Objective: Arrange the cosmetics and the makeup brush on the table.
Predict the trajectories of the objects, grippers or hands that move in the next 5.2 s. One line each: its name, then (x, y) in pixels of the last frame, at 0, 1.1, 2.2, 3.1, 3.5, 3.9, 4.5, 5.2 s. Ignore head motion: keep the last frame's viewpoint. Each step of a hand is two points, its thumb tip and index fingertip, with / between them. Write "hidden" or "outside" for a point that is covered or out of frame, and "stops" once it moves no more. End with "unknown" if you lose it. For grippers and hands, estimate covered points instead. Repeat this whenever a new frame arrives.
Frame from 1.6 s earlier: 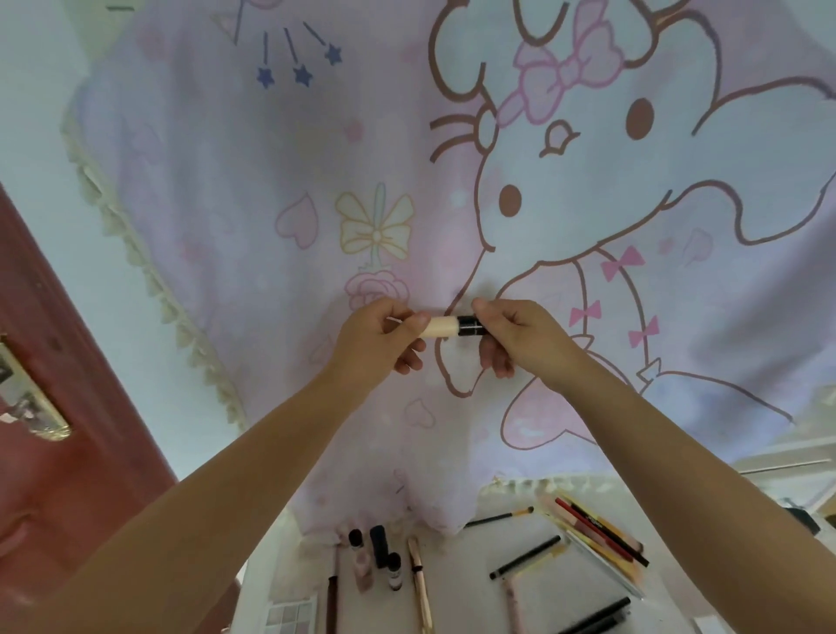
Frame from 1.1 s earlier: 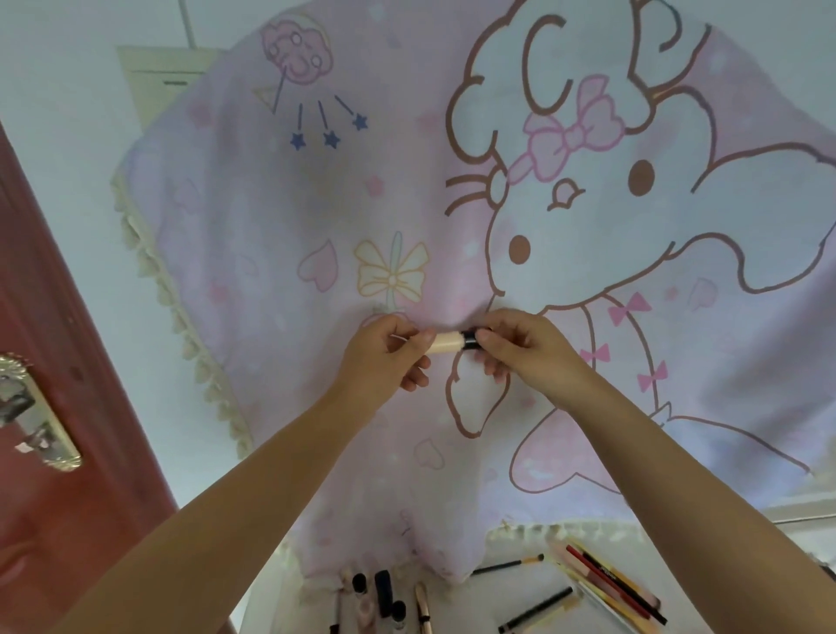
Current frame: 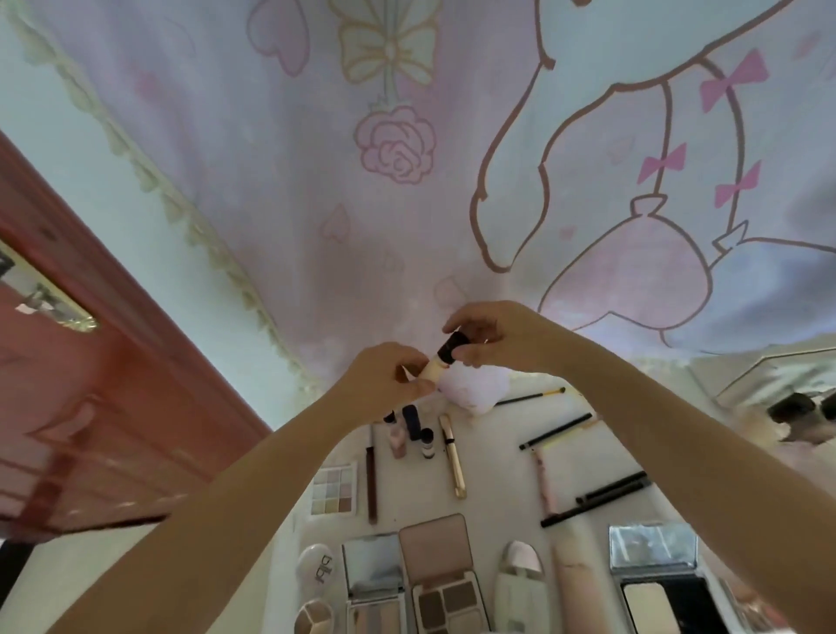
small beige bottle with black cap: (444, 357) (393, 470) (398, 464) stops
slim pink lip gloss tube: (546, 481) (546, 481) (492, 436) (568, 373) (496, 402) (474, 432) (410, 477) hidden
left hand: (434, 382)/(434, 372) (402, 476)/(393, 474) (487, 432)/(486, 432) (425, 402)/(431, 424) (447, 402)/(455, 427) (457, 449)/(458, 450) (414, 472)/(403, 475) (411, 467)/(414, 460)
right hand: (451, 351)/(439, 333) (494, 499)/(489, 461) (515, 444)/(510, 441) (598, 365)/(590, 384) (534, 387)/(526, 404) (493, 422)/(495, 420) (511, 467)/(506, 462) (526, 492)/(516, 488)

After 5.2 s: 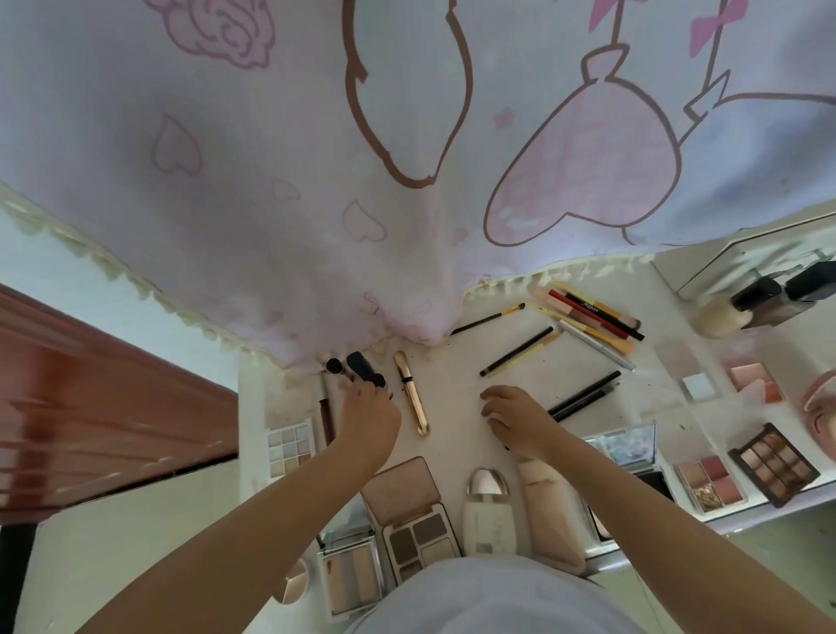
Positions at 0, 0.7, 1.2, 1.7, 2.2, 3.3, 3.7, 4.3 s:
silver makeup pen: (596, 345) (596, 345) (596, 345) (610, 340) (651, 311) (640, 176) (643, 180) (635, 204)
left hand: (367, 413)/(371, 404) (386, 417)/(392, 403) (504, 405)/(499, 380) (506, 409)/(494, 373) (591, 315)/(568, 312) (527, 211)/(520, 201) (523, 209)/(516, 202) (500, 233)/(495, 226)
right hand: (490, 414)/(481, 410) (566, 388)/(554, 379) (621, 365)/(619, 349) (619, 356)/(618, 349) (628, 264)/(656, 303) (598, 162)/(595, 122) (586, 173)/(578, 163) (565, 230)/(553, 170)

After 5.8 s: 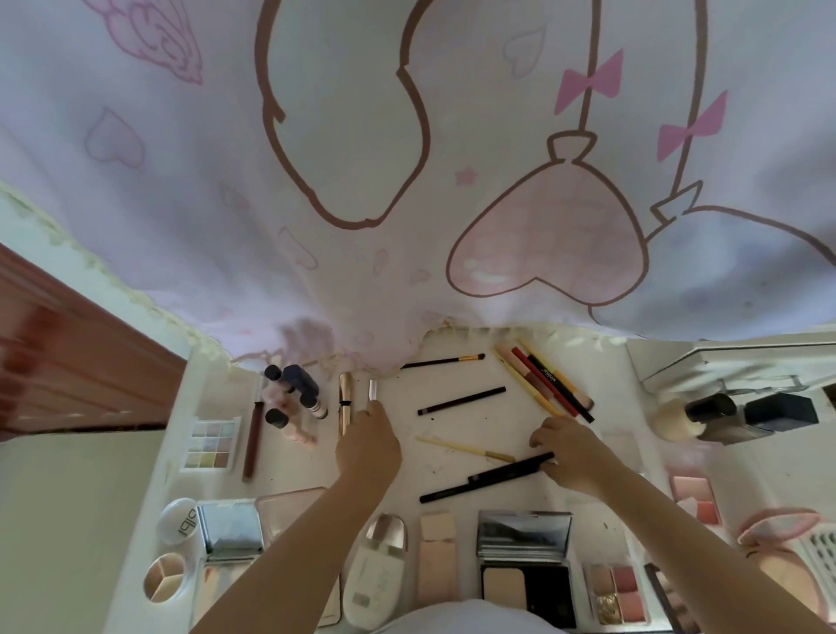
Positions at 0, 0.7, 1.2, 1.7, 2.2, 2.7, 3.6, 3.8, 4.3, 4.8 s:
silver makeup pen: (372, 396) (371, 418) stops
long black makeup pencil: (479, 484) (493, 465) (493, 418) (461, 393) (349, 403) (423, 398) (397, 430) (392, 418) (387, 414) (383, 433)
left hand: (382, 426)/(374, 411) (429, 465)/(439, 450) (451, 414)/(446, 402) (430, 385)/(418, 389) (324, 396)/(313, 422) (394, 399)/(391, 413) (386, 454)/(380, 451) (377, 458)/(377, 449) (381, 437)/(376, 435) (439, 404)/(432, 378)
right hand: (531, 451)/(522, 435) (559, 501)/(555, 485) (530, 415)/(525, 406) (487, 384)/(489, 377) (604, 370)/(615, 380) (490, 378)/(489, 371) (415, 377)/(405, 375) (395, 380)/(388, 379) (464, 386)/(453, 377) (489, 395)/(484, 396)

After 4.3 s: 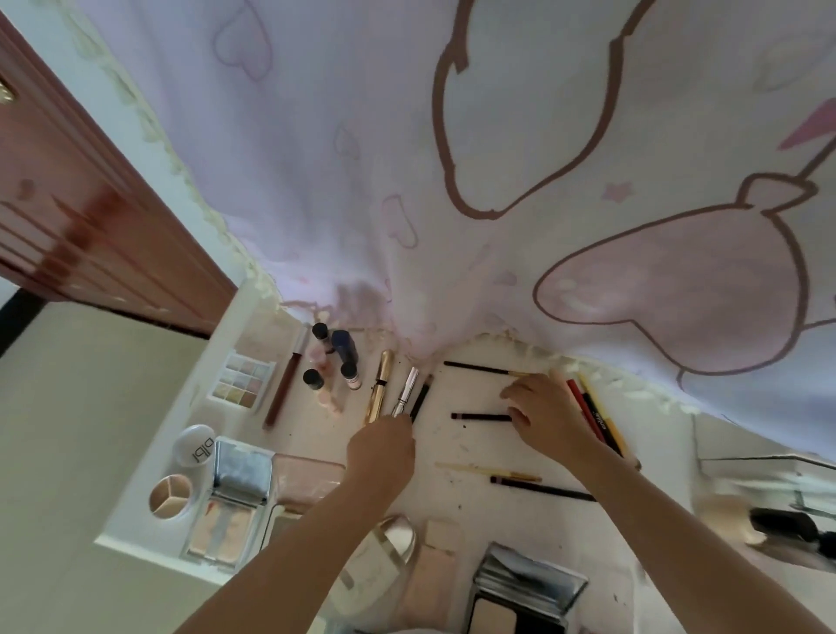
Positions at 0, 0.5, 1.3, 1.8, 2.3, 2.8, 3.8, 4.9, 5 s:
long black makeup pencil: (419, 403) (421, 408) (425, 421) stops
black eyeliner pencil: (485, 417) (508, 425) (519, 394) (528, 410) (517, 423) (456, 433) (433, 408) (433, 437) (433, 437)
thin black brush with gold ferrule: (486, 370) (486, 370) (486, 370) (486, 370) (486, 370) (486, 370) (486, 370) (572, 409) (572, 414)
thin pale yellow makeup brush: (489, 472) (489, 472) (489, 472) (489, 472) (489, 472) (489, 472) (463, 462) (563, 422) (573, 418)
left hand: (409, 426)/(403, 421) (480, 414)/(479, 383) (451, 354)/(429, 360) (486, 374)/(461, 378) (467, 384)/(444, 389) (446, 425)/(443, 422) (414, 422)/(407, 421) (484, 460)/(478, 443) (496, 472)/(491, 452)
right hand: (508, 401)/(497, 387) (534, 422)/(526, 419) (637, 416)/(638, 438) (621, 412)/(612, 417) (570, 402)/(560, 400) (486, 404)/(474, 402) (482, 456)/(481, 452) (573, 429)/(571, 419) (583, 451)/(579, 440)

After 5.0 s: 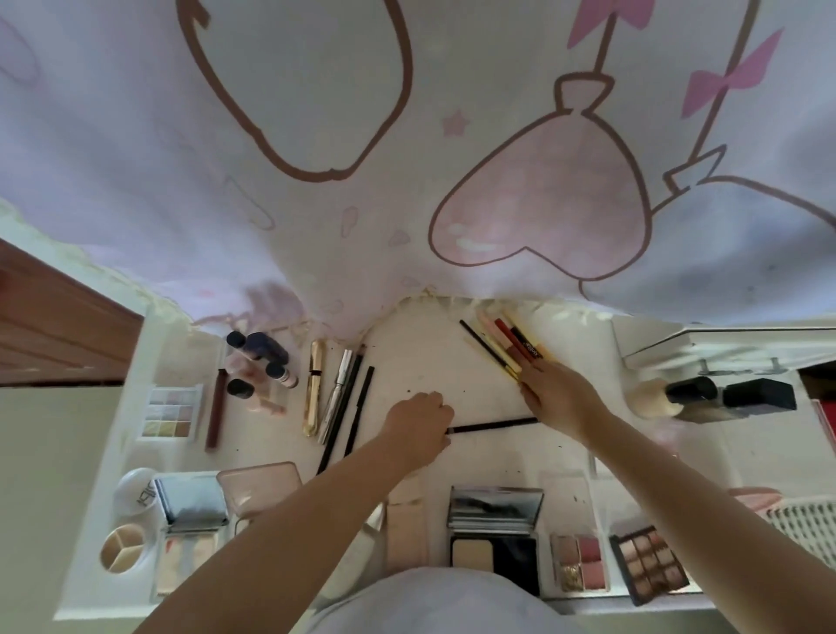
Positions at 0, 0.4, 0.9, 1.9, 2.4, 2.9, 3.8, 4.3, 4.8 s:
black eyeliner pencil: (494, 425) (487, 410) (382, 377) (394, 402) (393, 399) (376, 404) (394, 383) (385, 370) (356, 427)
left hand: (448, 426)/(441, 409) (434, 408)/(440, 401) (358, 384)/(363, 397) (373, 403)/(374, 411) (370, 409)/(371, 417) (371, 423)/(361, 427) (405, 418)/(413, 406) (402, 409)/(401, 391) (458, 375)/(448, 327)
right hand: (521, 382)/(517, 374) (515, 404)/(513, 405) (536, 338)/(530, 348) (450, 367)/(439, 370) (442, 370)/(431, 374) (397, 370)/(395, 370) (537, 367)/(541, 374) (519, 351)/(521, 351) (540, 316)/(529, 327)

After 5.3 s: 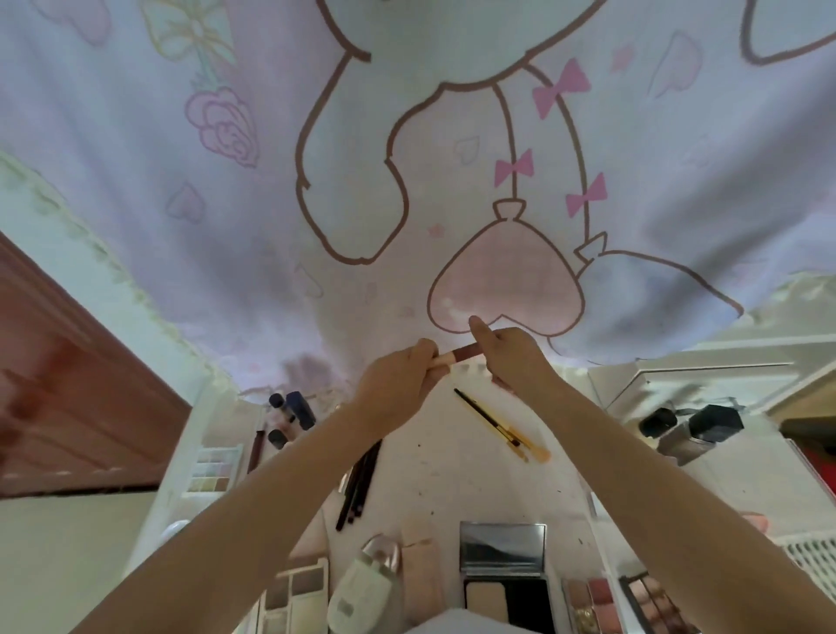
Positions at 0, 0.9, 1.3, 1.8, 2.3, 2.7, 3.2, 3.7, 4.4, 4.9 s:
peach stick with brown cap: (453, 357) (455, 145) (468, 136) (479, 189) (465, 201) (466, 214) (446, 252) (401, 431) (387, 451) (388, 453)
left hand: (445, 359)/(429, 357) (435, 141)/(429, 189) (448, 144)/(435, 141) (451, 193)/(443, 182) (440, 213)/(430, 203) (442, 218)/(435, 207) (424, 259)/(420, 251) (391, 435)/(383, 450) (389, 460)/(376, 470) (446, 462)/(438, 424)
right hand: (470, 314)/(482, 357) (497, 52)/(497, 142) (508, 113)/(509, 116) (519, 164)/(514, 196) (520, 201)/(510, 172) (521, 197)/(510, 198) (503, 250)/(491, 217) (480, 412)/(476, 414) (469, 472)/(462, 445) (565, 413)/(561, 405)

